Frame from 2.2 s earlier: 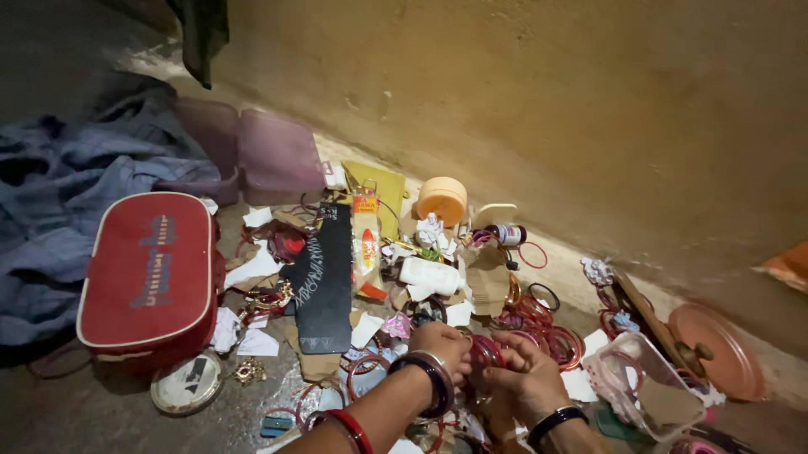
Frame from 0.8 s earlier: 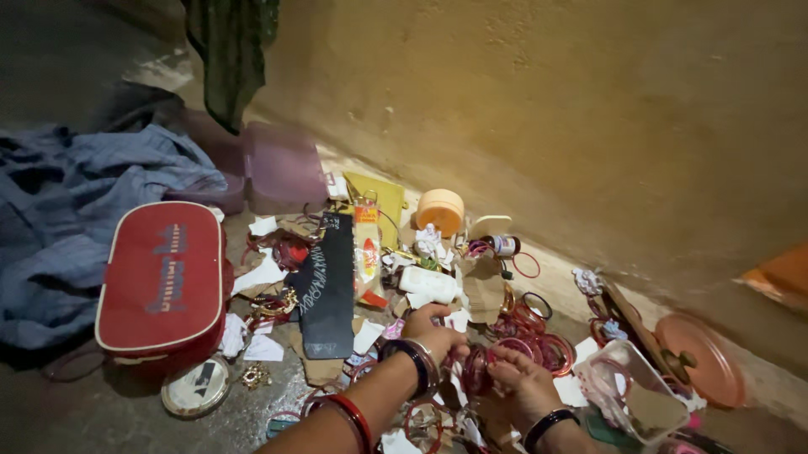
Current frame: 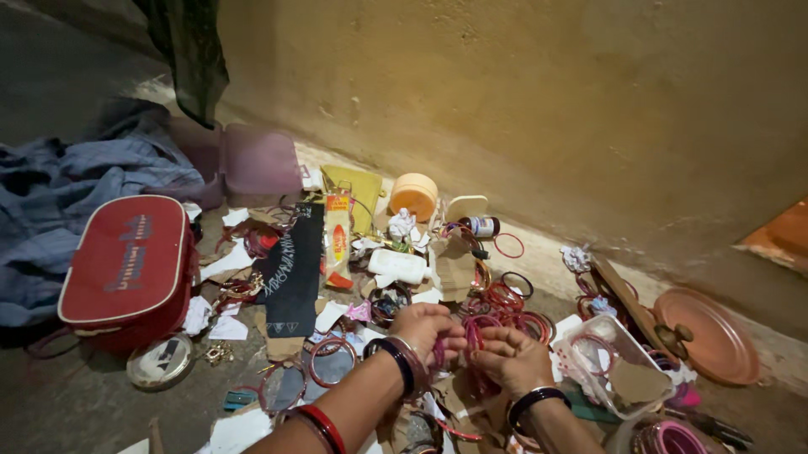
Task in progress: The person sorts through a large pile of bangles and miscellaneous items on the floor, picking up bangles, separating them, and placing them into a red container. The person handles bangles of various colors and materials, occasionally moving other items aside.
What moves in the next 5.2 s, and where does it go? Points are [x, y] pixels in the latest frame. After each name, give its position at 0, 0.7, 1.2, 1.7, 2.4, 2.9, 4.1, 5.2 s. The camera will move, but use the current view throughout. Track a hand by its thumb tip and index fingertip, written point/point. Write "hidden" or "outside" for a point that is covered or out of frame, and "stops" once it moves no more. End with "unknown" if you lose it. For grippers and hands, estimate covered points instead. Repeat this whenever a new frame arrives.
bunch of magenta bangles: [438, 353] [439, 372] [428, 360] [398, 337] hidden hidden hidden hidden
bunch of thin red bangles: [476, 343] [464, 363] [469, 375] [481, 357] [427, 335] [419, 344] [455, 342] [453, 334]
left hand: [451, 322]/[446, 311] [451, 348]/[439, 335] [434, 333]/[428, 323] [407, 303]/[412, 296] [409, 334]/[410, 325] [409, 341]/[409, 329] [434, 338]/[428, 334] [427, 321]/[429, 327]
right hand: [477, 353]/[481, 334] [461, 362]/[466, 349] [486, 358]/[484, 351] [489, 355]/[495, 334] [429, 353]/[437, 323] [415, 364]/[428, 334] [482, 342]/[481, 329] [486, 339]/[481, 324]

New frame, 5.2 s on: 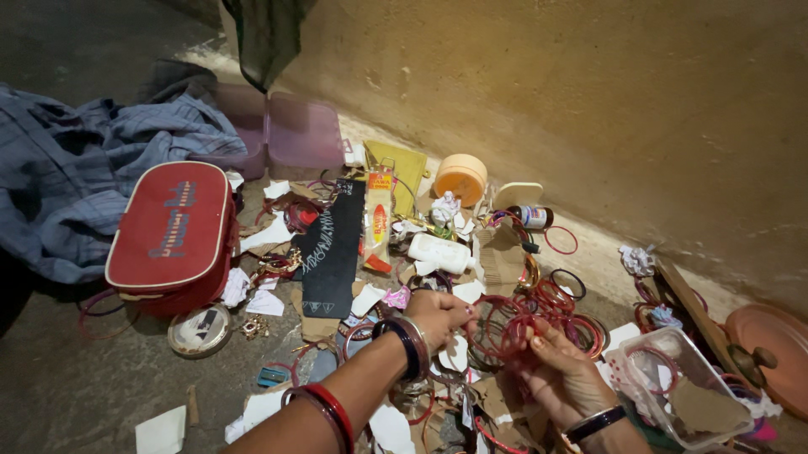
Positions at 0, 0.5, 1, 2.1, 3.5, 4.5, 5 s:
bunch of thin red bangles: [501, 329] [494, 324] [502, 327] [529, 328] hidden hidden hidden
left hand: [474, 312]/[474, 319] [454, 304]/[463, 313] [461, 310]/[469, 319] [465, 308]/[469, 310] [466, 317]/[472, 316] [464, 307]/[470, 305] [458, 302]/[462, 303]
right hand: [538, 338]/[533, 321] [558, 316]/[526, 314] [542, 332]/[530, 317] [512, 347]/[512, 335] [524, 353]/[538, 321] [477, 350]/[480, 338] [475, 352]/[480, 339]

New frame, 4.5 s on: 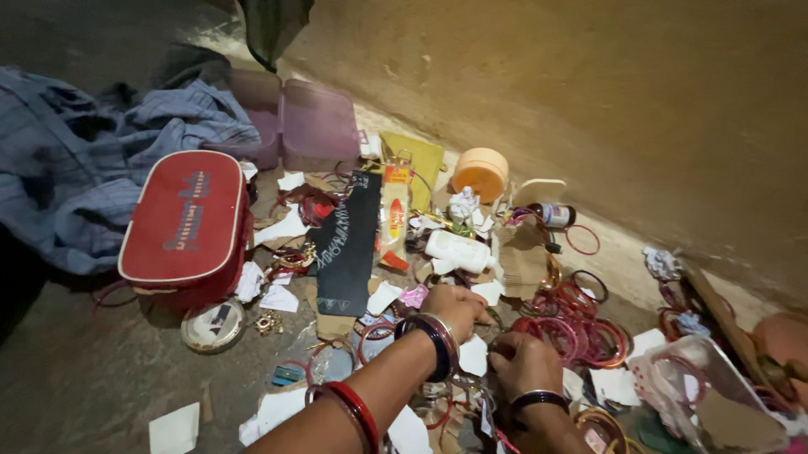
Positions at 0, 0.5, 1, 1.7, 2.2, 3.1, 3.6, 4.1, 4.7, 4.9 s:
bunch of magenta bangles: hidden hidden hidden [453, 294] [458, 283] outside outside outside outside [60, 189]
bunch of dark green and red bangles: hidden [492, 343] [532, 351] [531, 356] [531, 358] [86, 223] outside outside outside [140, 197]
left hand: [481, 310]/[486, 308] [474, 305]/[478, 306] [486, 312]/[490, 311] [504, 333]/[513, 306] [505, 329]/[516, 326] [62, 199]/[70, 197] outside outside outside [172, 180]/[178, 169]
right hand: [492, 354]/[496, 342] [489, 356]/[495, 343] [533, 358]/[533, 342] [545, 365]/[545, 338] [536, 366]/[533, 338] [130, 237]/[129, 217] outside outside outside [147, 209]/[140, 188]

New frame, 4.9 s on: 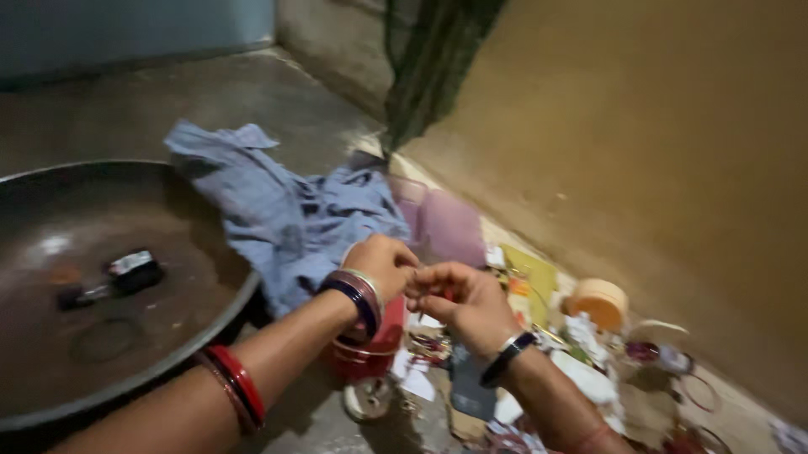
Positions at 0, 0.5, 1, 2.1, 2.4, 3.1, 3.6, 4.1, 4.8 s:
bunch of magenta bangles: [339, 265] [566, 405] [621, 448] outside outside outside outside outside outside
bunch of dark green and red bangles: [415, 288] [624, 414] outside outside outside outside outside outside outside
left hand: [410, 271]/[412, 262] [592, 359]/[596, 372] [636, 393]/[643, 411] [639, 418]/[639, 419] [641, 432]/outside [637, 436]/[643, 450] [631, 438]/[634, 451] [636, 441]/[637, 439] [636, 442]/[641, 434]
right hand: [419, 298]/[414, 280] [682, 362]/[617, 371] [734, 417]/[666, 402] outside outside outside outside outside outside

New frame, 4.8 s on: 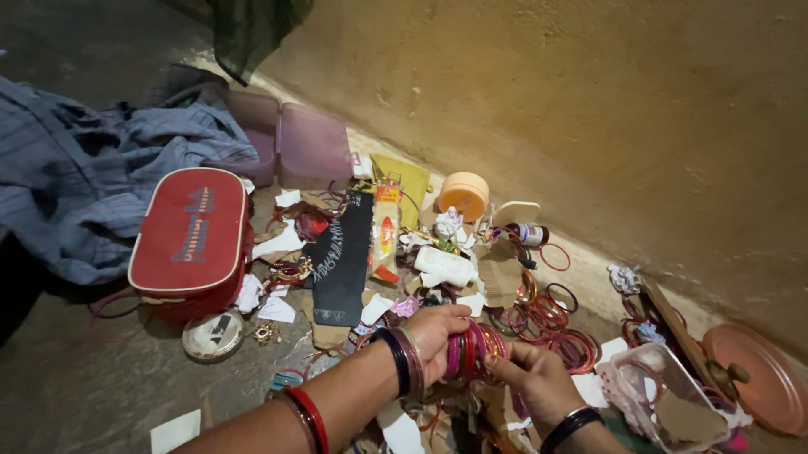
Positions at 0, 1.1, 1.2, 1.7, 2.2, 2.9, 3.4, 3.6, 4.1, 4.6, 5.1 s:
bunch of dark green and red bangles: [466, 353] [464, 354] [466, 356] [477, 354] [476, 351] [486, 356] [482, 362] [482, 371] hidden hidden hidden
bunch of pink and gold bangles: [489, 352] [483, 358] [484, 360] [493, 355] [494, 354] [503, 365] [501, 364] [502, 364] [511, 361] stops
left hand: [464, 318]/[474, 311] [456, 300]/[483, 321] [461, 301]/[487, 324] [472, 312]/[495, 329] [474, 315]/[495, 325] [492, 362]/[475, 329] [486, 366]/[474, 340] [479, 353]/[477, 335] [477, 354]/[471, 336] [477, 304]/[492, 326] [489, 336]/[492, 337]
right hand: [490, 359]/[485, 360] [495, 363]/[486, 378] [491, 364]/[487, 377] [480, 368]/[473, 369] [480, 365]/[472, 367] [485, 382]/[480, 378] [494, 377]/[487, 374] [497, 374]/[489, 375] [503, 377]/[496, 380] stops

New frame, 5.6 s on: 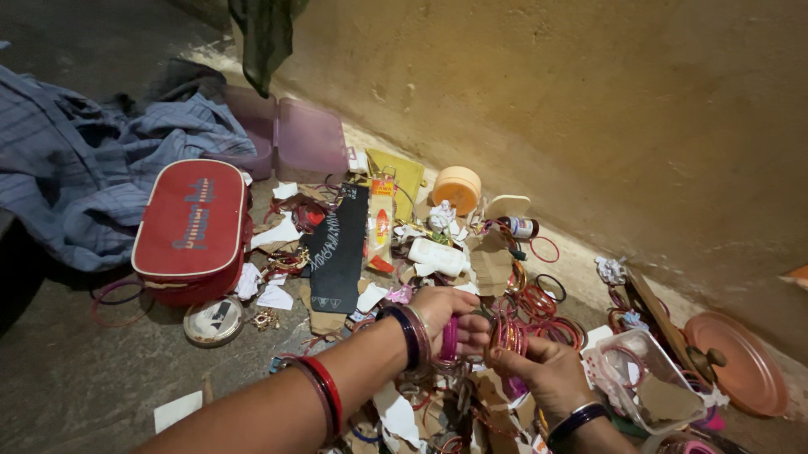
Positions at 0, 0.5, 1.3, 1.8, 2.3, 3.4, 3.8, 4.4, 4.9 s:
bunch of magenta bangles: [449, 338] [454, 338] hidden hidden hidden [460, 360] [459, 359] [466, 343] [462, 338]
left hand: [466, 304]/[474, 301] [471, 299]/[484, 307] [493, 335]/[485, 316] [491, 337]/[482, 317] [492, 335]/[484, 317] [491, 331]/[483, 313] [490, 330]/[481, 309] [477, 318]/[470, 302] [470, 312]/[462, 299]
right hand: [499, 354]/[496, 352] [502, 354]/[497, 350] [493, 363]/[489, 357] [497, 359]/[491, 358] [497, 359]/[491, 356] [496, 357]/[491, 353] [502, 356]/[494, 350] [514, 352]/[514, 354] [514, 350]/[514, 351]

